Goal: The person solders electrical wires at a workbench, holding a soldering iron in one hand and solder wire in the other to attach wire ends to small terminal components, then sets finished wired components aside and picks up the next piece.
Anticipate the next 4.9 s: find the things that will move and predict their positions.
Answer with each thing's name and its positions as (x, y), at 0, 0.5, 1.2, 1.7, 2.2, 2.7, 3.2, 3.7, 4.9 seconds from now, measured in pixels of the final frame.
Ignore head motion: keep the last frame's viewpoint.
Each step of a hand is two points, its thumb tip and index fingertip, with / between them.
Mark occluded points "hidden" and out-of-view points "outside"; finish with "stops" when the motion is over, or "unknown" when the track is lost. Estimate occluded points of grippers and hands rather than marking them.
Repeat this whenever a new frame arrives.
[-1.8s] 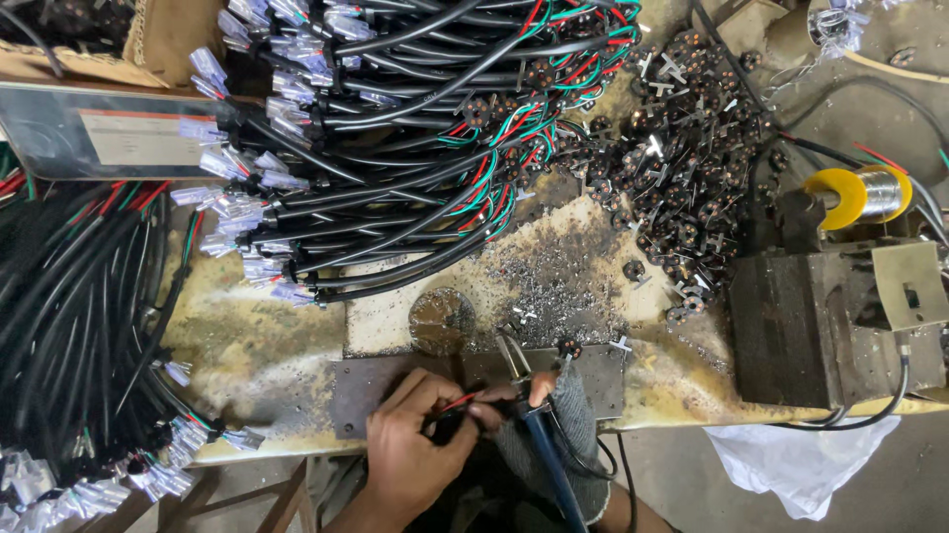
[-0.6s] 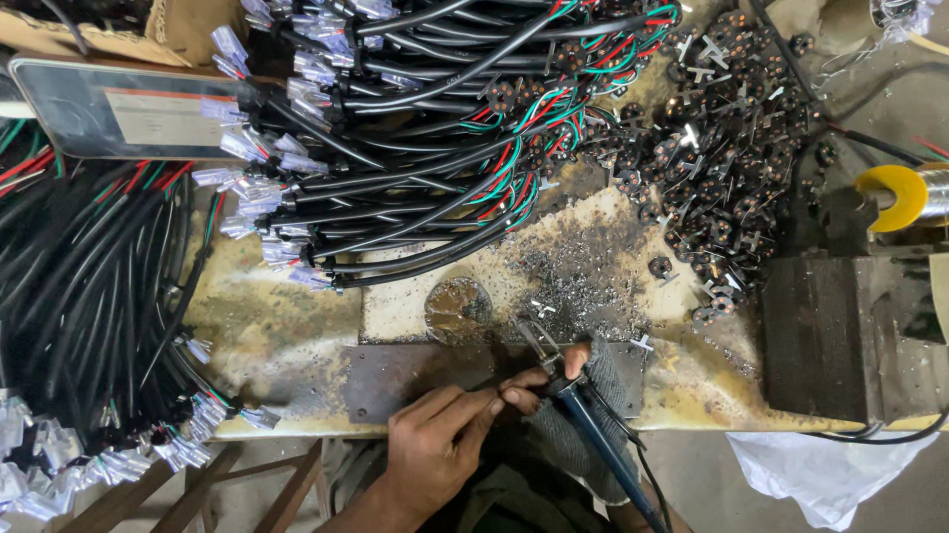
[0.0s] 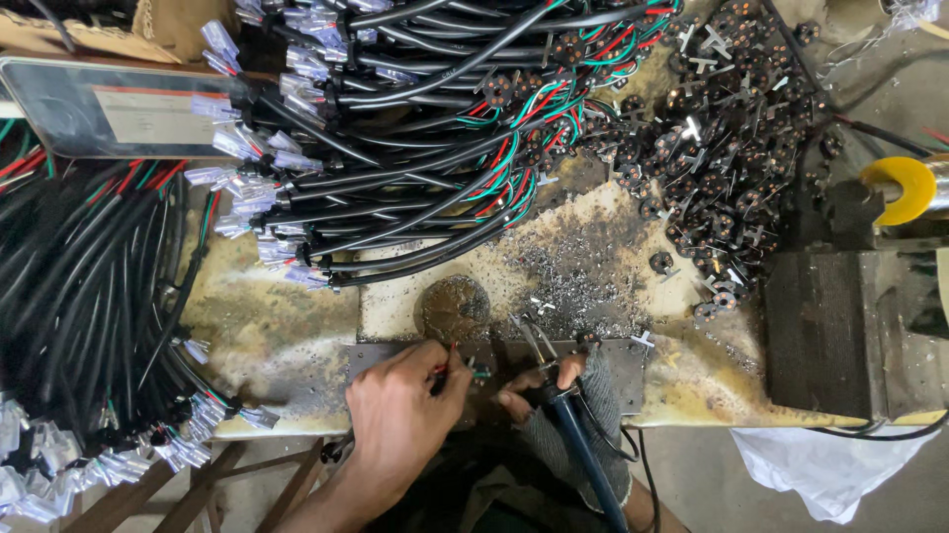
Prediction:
soldering iron with blue handle: (572, 426) (543, 445) (583, 471) (591, 473) (573, 478) (606, 471) (582, 477) (586, 463) (583, 380)
black cable with clear connector: (442, 379) (450, 434) (460, 408) (452, 408) (454, 405) (455, 405) (454, 405) (455, 405) (448, 419)
small round black terminal with metal tab: (589, 345) (589, 345) (589, 345) (589, 345) (589, 345) (589, 345) (589, 345) (589, 345) (568, 328)
left hand: (455, 355)/(443, 366) (493, 416)/(489, 413) (484, 393)/(469, 397) (487, 394)/(470, 399) (491, 392)/(472, 396) (492, 396)/(472, 396) (489, 393)/(472, 395) (490, 394)/(470, 397) (475, 400)/(456, 410)
right hand: (503, 394)/(537, 385) (534, 392)/(531, 387) (533, 425)/(554, 413) (555, 426)/(565, 429) (550, 435)/(563, 431) (561, 436)/(569, 427) (555, 434)/(563, 433) (548, 418)/(574, 402) (595, 344)/(569, 334)

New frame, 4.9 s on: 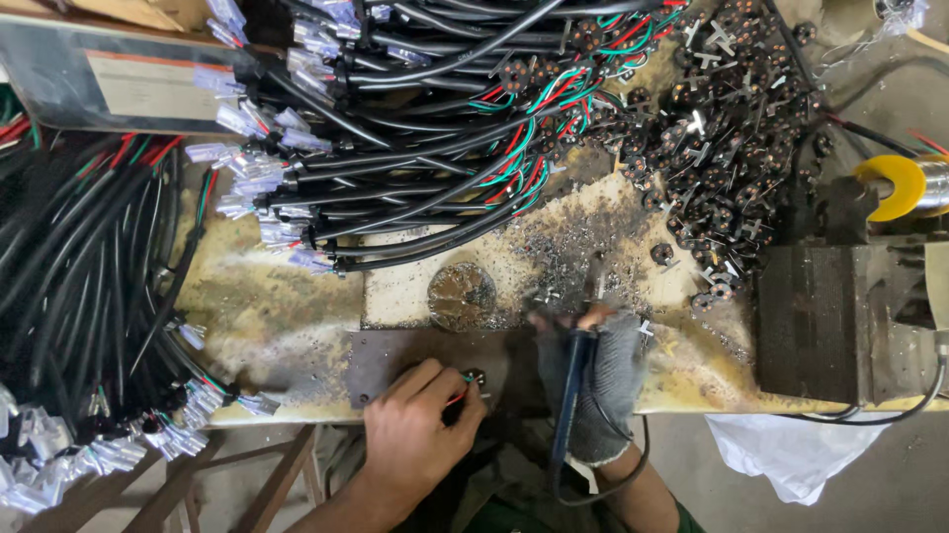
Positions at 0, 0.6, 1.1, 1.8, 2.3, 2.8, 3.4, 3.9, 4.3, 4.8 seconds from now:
soldering iron with blue handle: (575, 370) (572, 421) (560, 418) (552, 421) (555, 415) (550, 412) (547, 414) (545, 415) (585, 405) (582, 412)
black cable with clear connector: (452, 407) (468, 406) (465, 405) (422, 425) (421, 265) stops
black cable with clear connector: (175, 286) (175, 286) (175, 286) (175, 286) (175, 286) (176, 277) (263, 313) (341, 346) (409, 374) (461, 398)
small round black terminal with metal tab: (564, 318) (519, 376) (524, 378) (517, 381) (496, 367) stops
left hand: (472, 389)/(453, 399) (489, 387)/(471, 396) (486, 384)/(469, 395) (457, 413)/(438, 367) (349, 295)/(314, 257) (194, 338)/(170, 324) (174, 320)/(158, 326) (171, 317)/(131, 331) (373, 396)/(352, 376) (496, 385)/(494, 372)
right hand: (588, 334)/(562, 325) (514, 379)/(549, 373) (505, 382)/(537, 371) (504, 383)/(534, 372) (518, 378)/(547, 365) (502, 371)/(538, 361) (499, 369)/(538, 365) (498, 372)/(536, 364) (537, 373)/(566, 360) (519, 370)/(560, 357)

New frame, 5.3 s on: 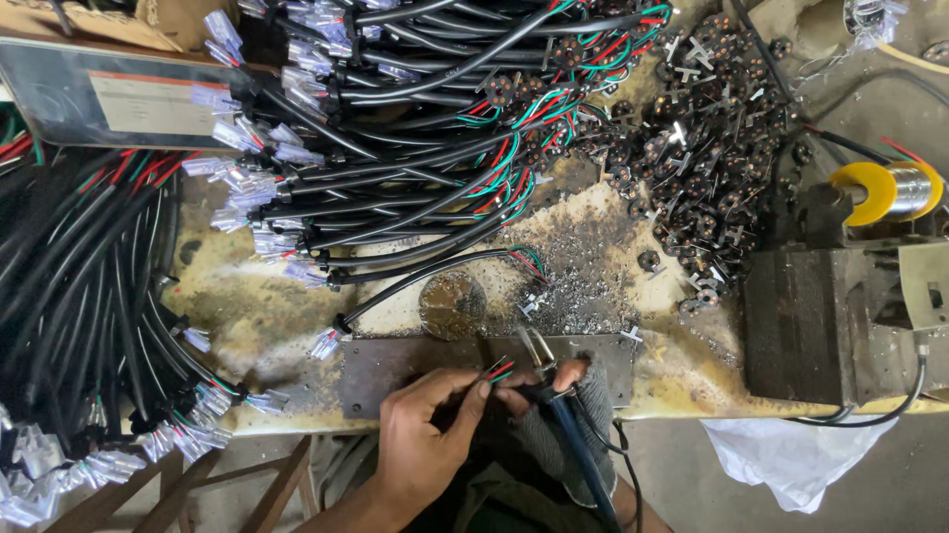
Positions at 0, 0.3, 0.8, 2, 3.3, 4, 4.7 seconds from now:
soldering iron with blue handle: (571, 432) (581, 424) (589, 427) (562, 448) (569, 482) (577, 489) (568, 472)
black cable with clear connector: (452, 404) (450, 406) (468, 380) (439, 402) (470, 405) stops
left hand: (483, 385)/(477, 375) (483, 387)/(477, 378) (483, 400)/(484, 365) (469, 387)/(461, 385) (492, 394)/(476, 394) stops
right hand: (501, 393)/(549, 377) (505, 388)/(544, 372) (507, 384)/(551, 371) (499, 418)/(541, 381) (542, 436)/(555, 433) (546, 443)/(557, 439) (524, 441)/(542, 429)

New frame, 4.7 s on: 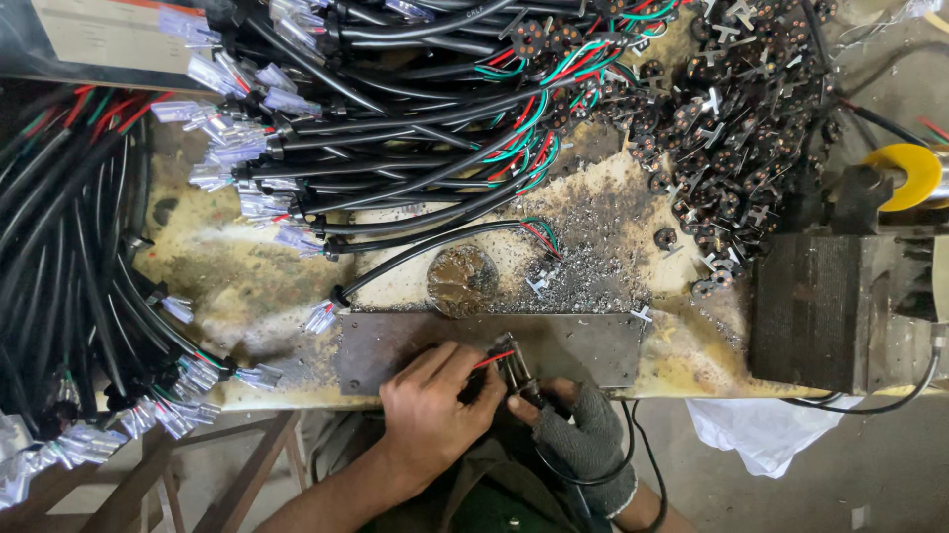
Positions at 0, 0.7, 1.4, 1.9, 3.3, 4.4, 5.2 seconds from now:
soldering iron with blue handle: (560, 444) (584, 420) (570, 404) (572, 403) (533, 425) (577, 451) (581, 454)
black cable with clear connector: (472, 381) (471, 381) (487, 359) (452, 397) (432, 395) (460, 385) (461, 387)
left hand: (491, 367)/(479, 366) (492, 370)/(476, 367) (490, 372)/(488, 357) (486, 373)/(481, 366) (469, 387)/(464, 385) (479, 370)/(463, 371) (481, 371)/(465, 374)
right hand: (517, 413)/(536, 401) (547, 389)/(545, 377) (507, 361)/(551, 346) (496, 362)/(534, 347) (531, 353)/(513, 373) (534, 416)/(546, 409) (539, 421)/(548, 425)

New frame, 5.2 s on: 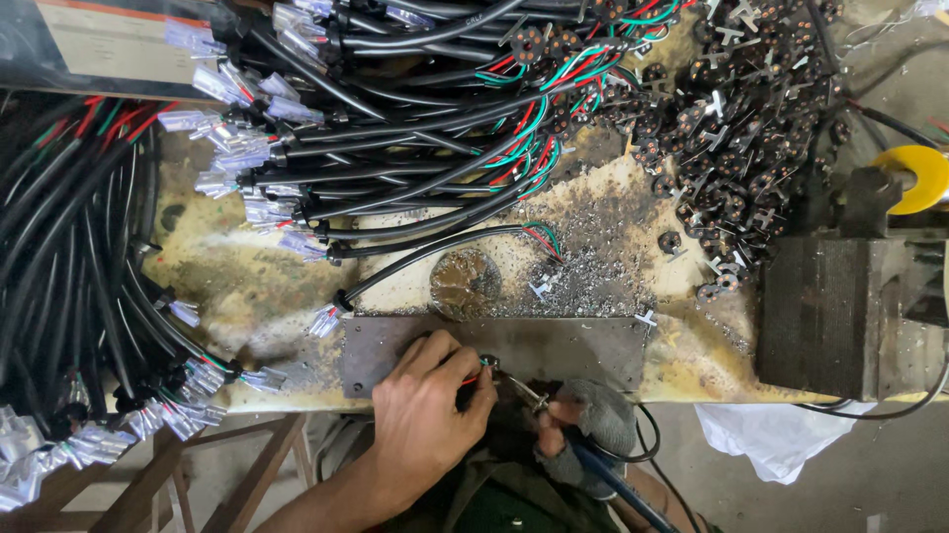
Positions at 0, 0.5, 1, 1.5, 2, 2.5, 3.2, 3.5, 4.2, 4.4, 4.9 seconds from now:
soldering iron with blue handle: (587, 459) (571, 464) (593, 454) (667, 337) (683, 255) (610, 405) (573, 406) (574, 406) (574, 397) (561, 397) (556, 398)
black cable with clear connector: (466, 391) (464, 390) (463, 390) (463, 393) (461, 395) (466, 400) (481, 385) (482, 383) (385, 206) stops
small round black terminal with metal tab: hidden hidden hidden hidden hidden (581, 348) (532, 355) (532, 355) (511, 353) (502, 348) (503, 342)
left hand: (486, 375)/(470, 378) (485, 373)/(470, 376) (486, 372)/(469, 377) (482, 375)/(468, 379) (485, 374)/(467, 381) (486, 379)/(473, 380) (496, 368)/(482, 370) (495, 368)/(479, 373) (327, 263)/(286, 210) (200, 311)/(111, 316) (196, 342)/(116, 297)
right hand: (545, 425)/(554, 429) (542, 418)/(549, 415) (547, 406)/(552, 401) (637, 279)/(648, 287) (713, 189)/(679, 218) (566, 359)/(604, 343) (517, 358)/(556, 349) (519, 361)/(553, 350) (512, 354)/(554, 342) (503, 354)/(542, 344) (505, 350)/(537, 345)

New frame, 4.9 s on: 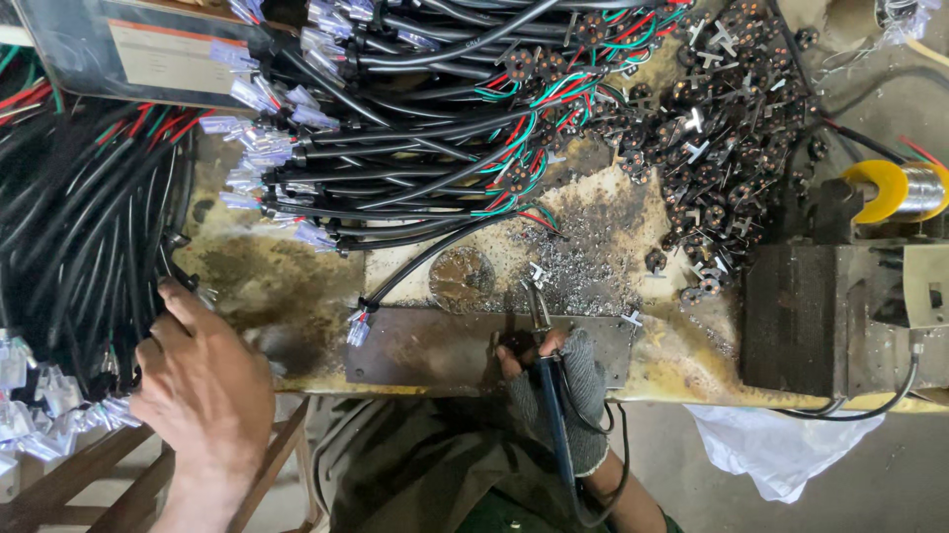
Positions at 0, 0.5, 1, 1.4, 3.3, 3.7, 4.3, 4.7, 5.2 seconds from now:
soldering iron with blue handle: (553, 400) (556, 402) (564, 402) (566, 402) (556, 405) (555, 407) (564, 419) (573, 413) (574, 420)
black cable with clear connector: (427, 252) (427, 252) (427, 252) (376, 240) (431, 254) stops
black cable with clear connector: (168, 269) (143, 314) (175, 171) (197, 184) stops
black cable with clear connector: hidden hidden hidden hidden (539, 1) (487, 207) (441, 388) (450, 402) (481, 370)
left hand: (218, 332)/(150, 287) (19, 421)/outside (213, 259)/(179, 226) (458, 267)/(480, 238) (490, 40)/(496, 15) unknown
right hand: (505, 352)/(536, 348) (512, 355)/(547, 356) (527, 360)/(553, 350) (528, 358)/(553, 349) (525, 351)/(551, 353) (524, 352)/(550, 355) (517, 380)/(544, 368) (497, 384)/(539, 364) (511, 385)/(555, 366)

